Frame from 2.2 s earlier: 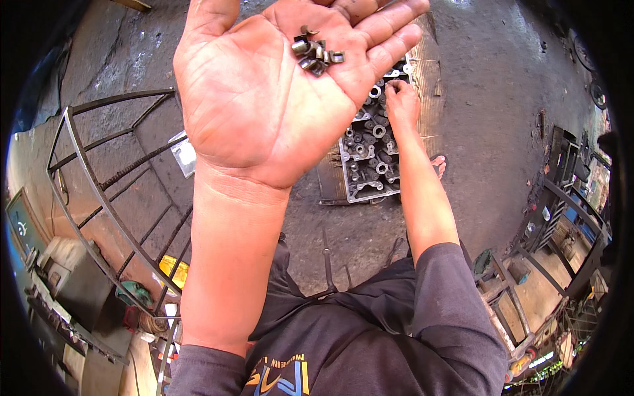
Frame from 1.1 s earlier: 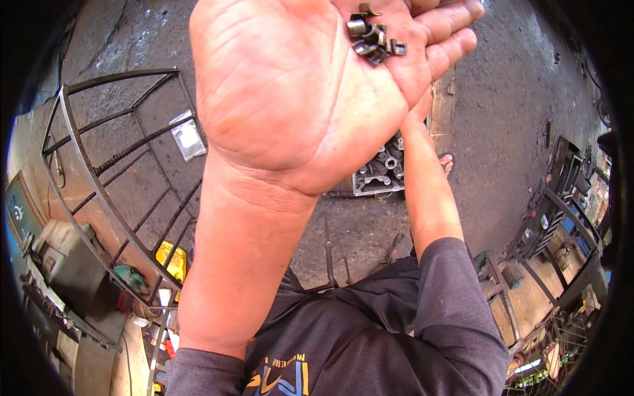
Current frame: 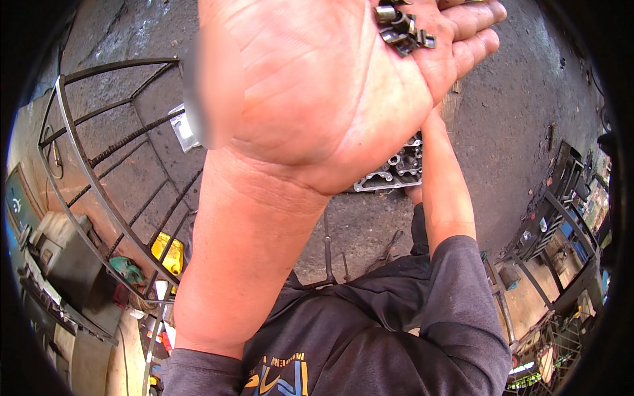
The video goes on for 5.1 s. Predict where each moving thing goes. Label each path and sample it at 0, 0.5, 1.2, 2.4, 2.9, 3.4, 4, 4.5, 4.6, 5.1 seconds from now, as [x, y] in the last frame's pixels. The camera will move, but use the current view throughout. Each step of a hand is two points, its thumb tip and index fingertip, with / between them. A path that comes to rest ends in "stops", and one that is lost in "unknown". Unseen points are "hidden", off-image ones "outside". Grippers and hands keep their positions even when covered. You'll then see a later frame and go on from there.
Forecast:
bunch of small metal valve keepers: hidden hidden hidden hidden hidden [450, 97] [472, 133] [441, 66] [425, 41] [367, 0]
right hand: [407, 74]/[410, 75] [405, 70]/[407, 69] [400, 71]/[408, 72] [402, 73]/[404, 70] [400, 73]/[409, 73] [524, 166]/[535, 147] [486, 159]/[506, 152] [517, 111]/[519, 98] [548, 93]/[550, 74] [395, 72]/[396, 70]

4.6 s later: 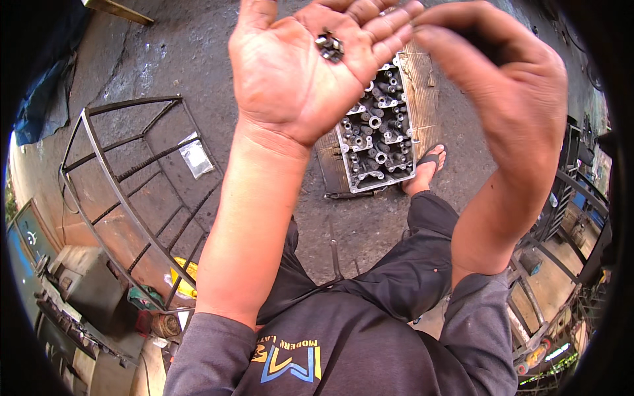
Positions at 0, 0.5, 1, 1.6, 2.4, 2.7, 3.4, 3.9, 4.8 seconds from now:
bunch of small metal valve keepers: [329, 47] [286, 35] [285, 38] [294, 37] [316, 46] [306, 45] stops
left hand: outside outside [203, 4]/outside [203, 1]/outside outside outside outside outside outside
right hand: [429, 38]/[426, 24] [368, 79]/[370, 77] [367, 77]/[369, 76] [367, 74]/[372, 72] [336, 78]/[339, 58] [336, 66]/[332, 45] [338, 60]/[330, 41] [340, 60]/[327, 32] [346, 51]/[350, 44]

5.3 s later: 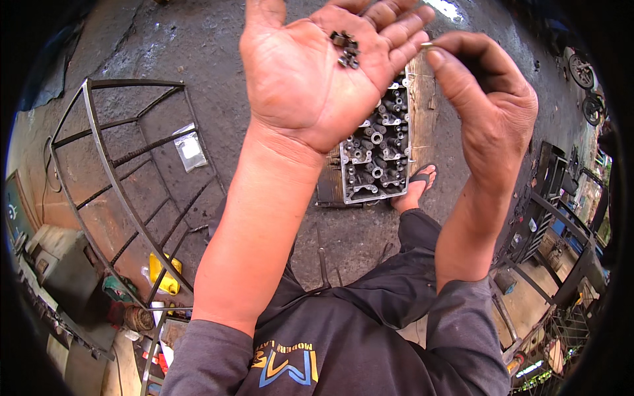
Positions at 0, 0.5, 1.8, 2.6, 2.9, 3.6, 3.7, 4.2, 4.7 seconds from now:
bunch of small metal valve keepers: [346, 49] hidden hidden [342, 57] [339, 55] [349, 60] [349, 59] [308, 39] hidden
right hand: [432, 61]/[433, 46] [370, 97]/[372, 96] [367, 95]/[380, 90] [382, 58]/[377, 36] [376, 76]/[375, 61] [372, 98]/[378, 79] [369, 95]/[366, 77] [442, 49]/[440, 42] [383, 72]/[385, 72]

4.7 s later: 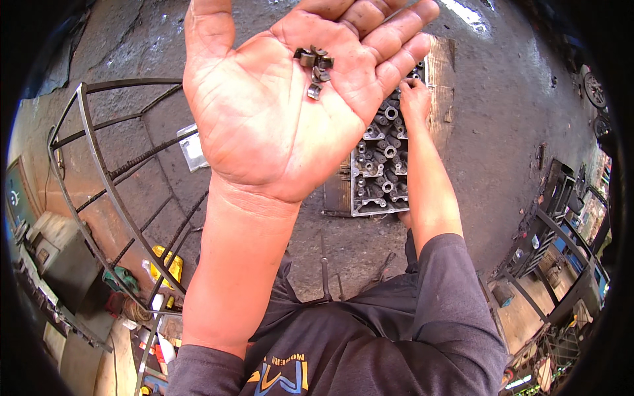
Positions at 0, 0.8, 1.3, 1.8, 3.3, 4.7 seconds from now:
bunch of small metal valve keepers: hidden hidden [333, 61] [346, 73] [308, 55] hidden
right hand: [402, 81]/[404, 80] [399, 83]/[406, 82] [434, 71]/[435, 72] [384, 118]/[386, 96] [477, 65]/[476, 60] [399, 85]/[401, 84]

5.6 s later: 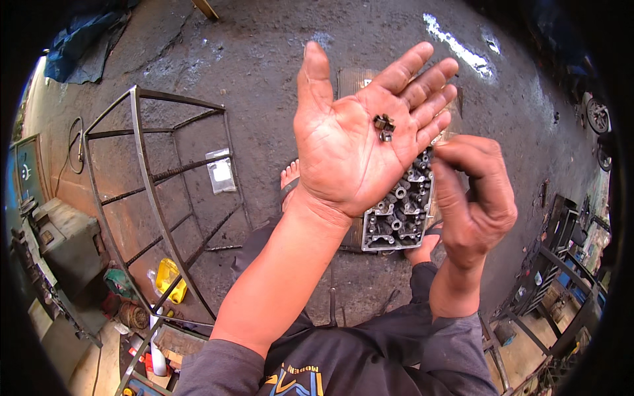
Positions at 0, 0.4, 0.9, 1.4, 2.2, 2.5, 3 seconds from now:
bunch of small metal valve keepers: [383, 126] [383, 126] [381, 126] [347, 105] [351, 109] [362, 118] [385, 124]
left hand: [292, 44]/[432, 47] [290, 47]/[431, 44] [285, 45]/[430, 40] [260, 38]/[389, 21] [259, 53]/[395, 37] [269, 43]/[407, 33] [287, 48]/[430, 41]
right hand: [435, 164]/[441, 149] [394, 149]/[401, 129] [407, 155]/[408, 140] [429, 112]/[429, 111] [401, 127]/[404, 126] [413, 114]/[415, 112] [385, 153]/[394, 142]

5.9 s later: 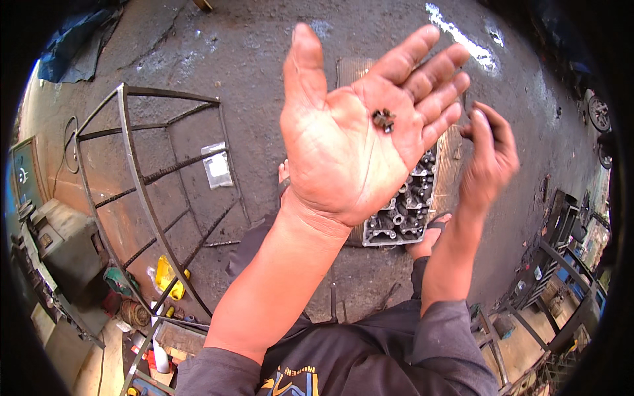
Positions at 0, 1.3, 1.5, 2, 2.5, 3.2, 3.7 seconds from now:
bunch of small metal valve keepers: hidden [403, 133] [403, 135] [400, 132] [388, 97] [369, 81] [360, 85]
right hand: [470, 116]/[467, 105] [431, 150]/[436, 135] [440, 148]/[445, 137] [436, 140]/[433, 121] [428, 121]/[429, 108] [449, 89]/[451, 89] [414, 106]/[417, 107]

